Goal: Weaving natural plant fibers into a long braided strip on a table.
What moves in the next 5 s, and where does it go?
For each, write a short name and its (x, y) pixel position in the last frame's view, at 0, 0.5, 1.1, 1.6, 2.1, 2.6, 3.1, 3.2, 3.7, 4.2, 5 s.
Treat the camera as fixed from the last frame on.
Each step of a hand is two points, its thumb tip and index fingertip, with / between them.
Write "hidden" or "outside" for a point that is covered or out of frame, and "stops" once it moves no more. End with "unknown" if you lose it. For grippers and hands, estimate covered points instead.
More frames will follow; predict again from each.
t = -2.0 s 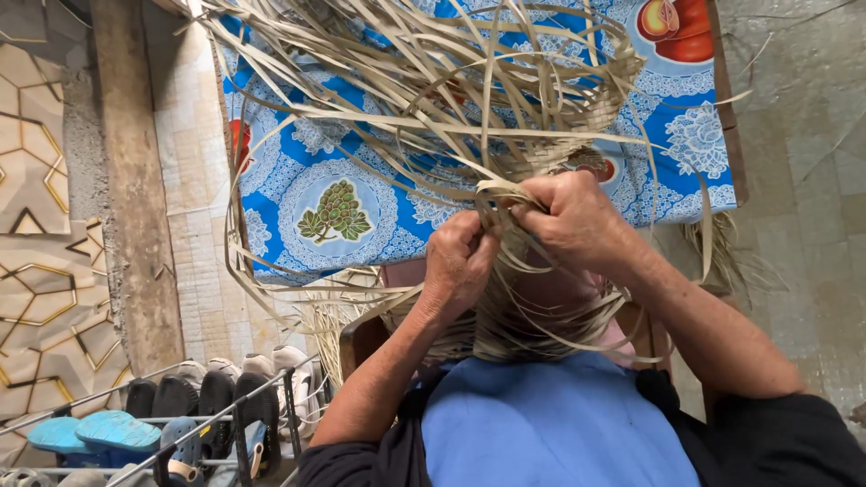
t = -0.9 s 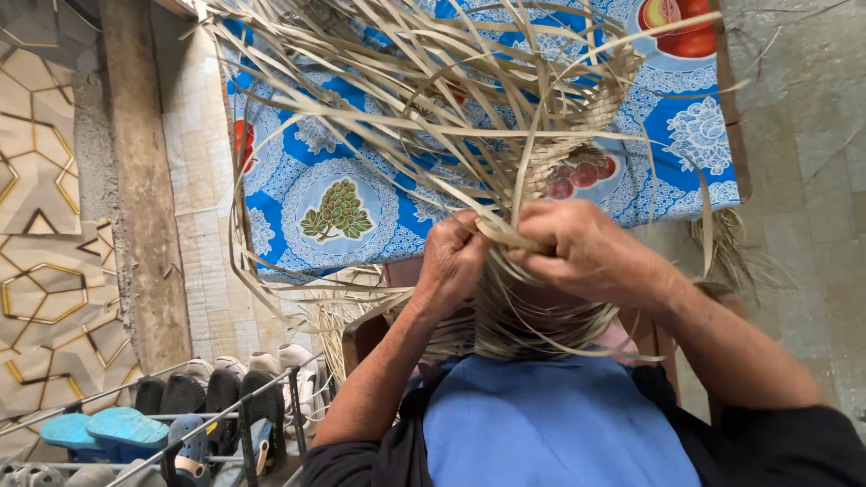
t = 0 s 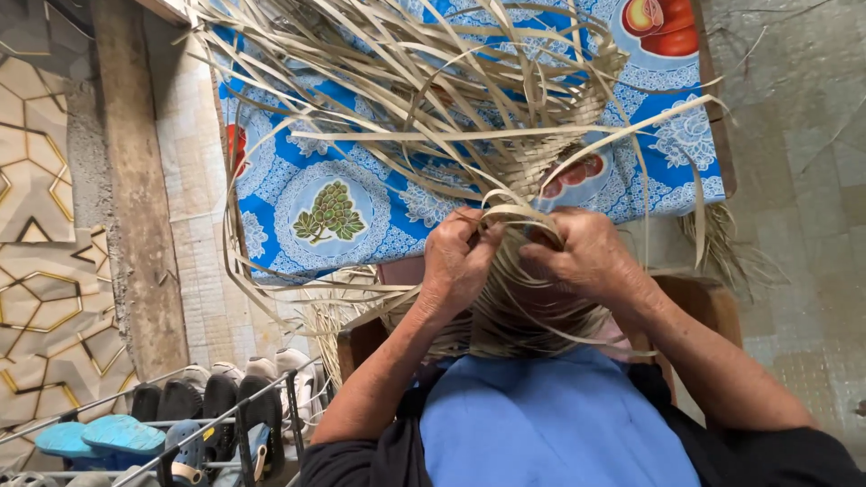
braided palm fiber strip with loose strands: (507, 206) (508, 208) (507, 206) (509, 197) (506, 192) (507, 191) (501, 190) (503, 190) (504, 194) (502, 196) (488, 194)
left hand: (496, 229)/(494, 232) (498, 222)/(498, 221) (502, 218)/(494, 223) (503, 216)/(494, 221) (493, 210)/(495, 217) (497, 212)/(489, 218) (497, 214)/(492, 208) (487, 200)/(486, 194) (324, 65)/(304, 58) (493, 231)/(455, 245) (504, 242)/(484, 215)
right hand: (523, 255)/(539, 244) (520, 257)/(533, 270) (529, 233)/(512, 228) (524, 207)/(527, 219) (501, 218)/(501, 214) (644, 248)/(714, 167) (537, 295)/(547, 276) (560, 295)/(559, 291) (549, 304)/(552, 302) (548, 192)/(558, 157) (486, 195)/(501, 189)

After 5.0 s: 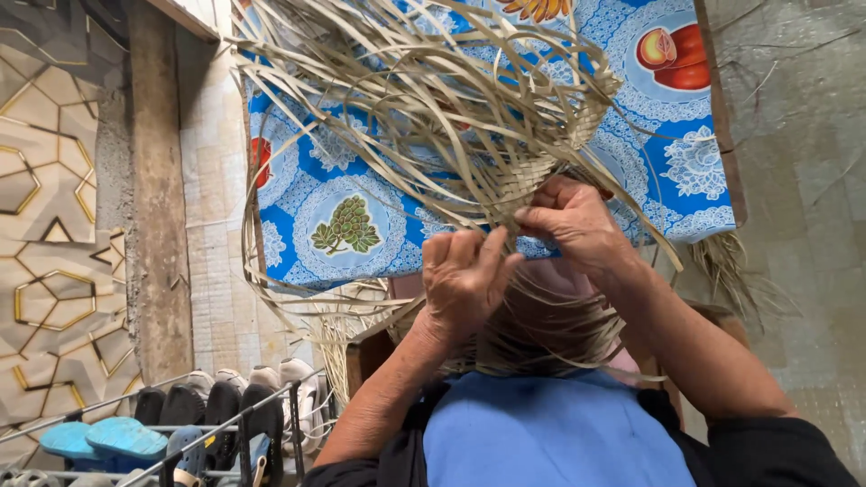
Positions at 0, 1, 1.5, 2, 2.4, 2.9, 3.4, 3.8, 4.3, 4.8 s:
left hand: (523, 256)/(505, 229) (491, 224)/(484, 223) (525, 248)/(510, 225) (309, 252)/(247, 239) (369, 318)/(353, 318) (555, 388)/(583, 364) (485, 233)/(466, 228) (474, 234)/(465, 223) (477, 235)/(467, 228) (487, 242)/(466, 249)
right hand: (505, 209)/(521, 205) (493, 215)/(514, 208) (490, 210)/(520, 206) (512, 214)/(512, 199) (513, 212)/(516, 198) (517, 213)/(519, 202) (490, 226)/(517, 214) (492, 228)/(515, 216) (499, 232)/(520, 218) (496, 225)/(529, 217)

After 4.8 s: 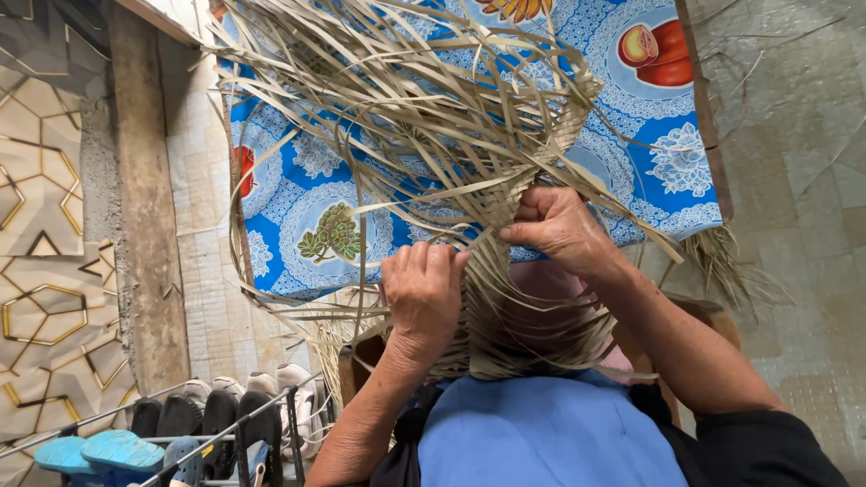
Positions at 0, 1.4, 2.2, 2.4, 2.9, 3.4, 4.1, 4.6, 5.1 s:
braided palm fiber strip with loose strands: (495, 219) (490, 222) (486, 234) (484, 230) (479, 236) (482, 234) stops
left hand: (468, 253)/(449, 261) (468, 260)/(467, 260) (471, 255)/(467, 258) (469, 256)/(466, 258) (466, 256)/(469, 258) (465, 249)/(464, 247) stops
right hand: (476, 237)/(508, 228) (458, 240)/(485, 235) (481, 186)/(471, 181) (478, 233)/(467, 235) (459, 258)/(460, 256) (463, 235)/(462, 235) (481, 289)/(488, 280) (494, 277)/(512, 280) (488, 278)/(491, 281)

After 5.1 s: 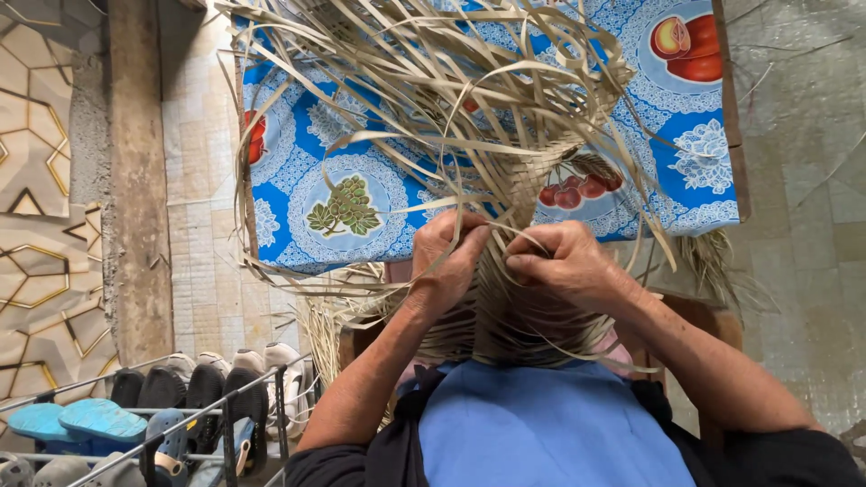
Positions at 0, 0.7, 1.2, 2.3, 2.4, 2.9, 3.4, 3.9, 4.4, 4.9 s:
left hand: (485, 229)/(488, 224) (493, 229)/(488, 234) (482, 220)/(491, 226) (496, 226)/(497, 224) (491, 223)/(492, 222) (494, 222)/(491, 229) (493, 220)/(487, 224) (491, 212)/(492, 216) (505, 221)/(504, 220) (504, 219)/(506, 219)
right hand: (508, 257)/(511, 260) (525, 220)/(501, 202) (505, 242)/(506, 241) (514, 249)/(517, 249) (517, 255)/(517, 258) (514, 222)/(500, 221) (494, 213)/(506, 219) (530, 241)/(532, 239) (518, 240)/(522, 238) (524, 224)/(510, 220)

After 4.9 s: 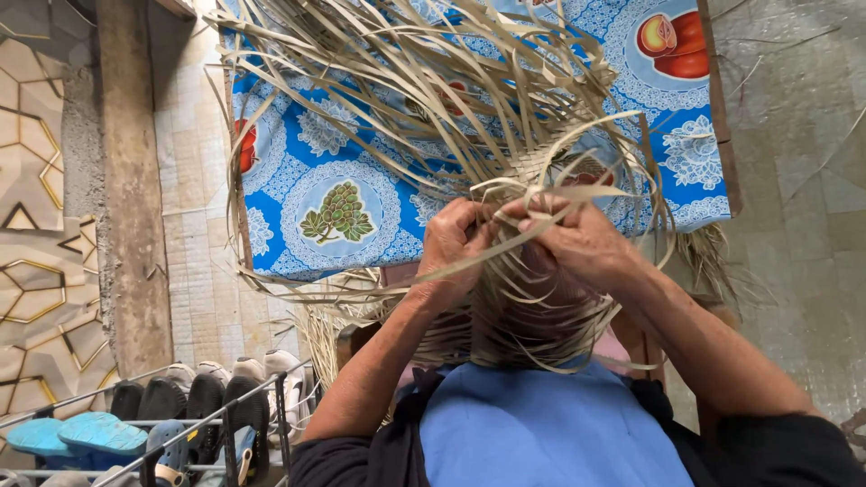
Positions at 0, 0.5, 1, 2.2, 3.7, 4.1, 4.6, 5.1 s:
left hand: (495, 221)/(496, 221) (493, 216)/(489, 218) (494, 214)/(487, 222) (493, 211)/(489, 221) (314, 194)/(337, 199) (521, 296)/(528, 303) (444, 242)/(433, 194) (530, 365)/(526, 210)
right hand: (515, 226)/(501, 222) (512, 211)/(498, 207) (489, 189)/(493, 184) (523, 293)/(530, 257) (805, 146)/(714, 137) (596, 234)/(545, 207) (699, 178)/(667, 200) (564, 239)/(521, 221)

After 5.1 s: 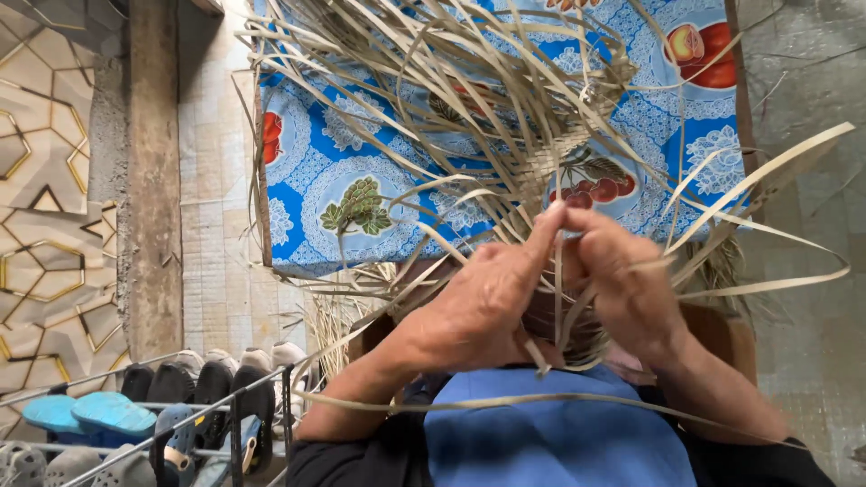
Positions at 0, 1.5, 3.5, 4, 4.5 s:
left hand: (548, 362)/(553, 207) (476, 318)/(483, 294) (538, 394)/(515, 385) (490, 238)/(481, 218) (512, 226)/(498, 242)
right hand: (591, 237)/(546, 219) (571, 410)/(610, 398) (604, 214)/(546, 209) (535, 265)/(536, 273) (587, 265)/(597, 283)

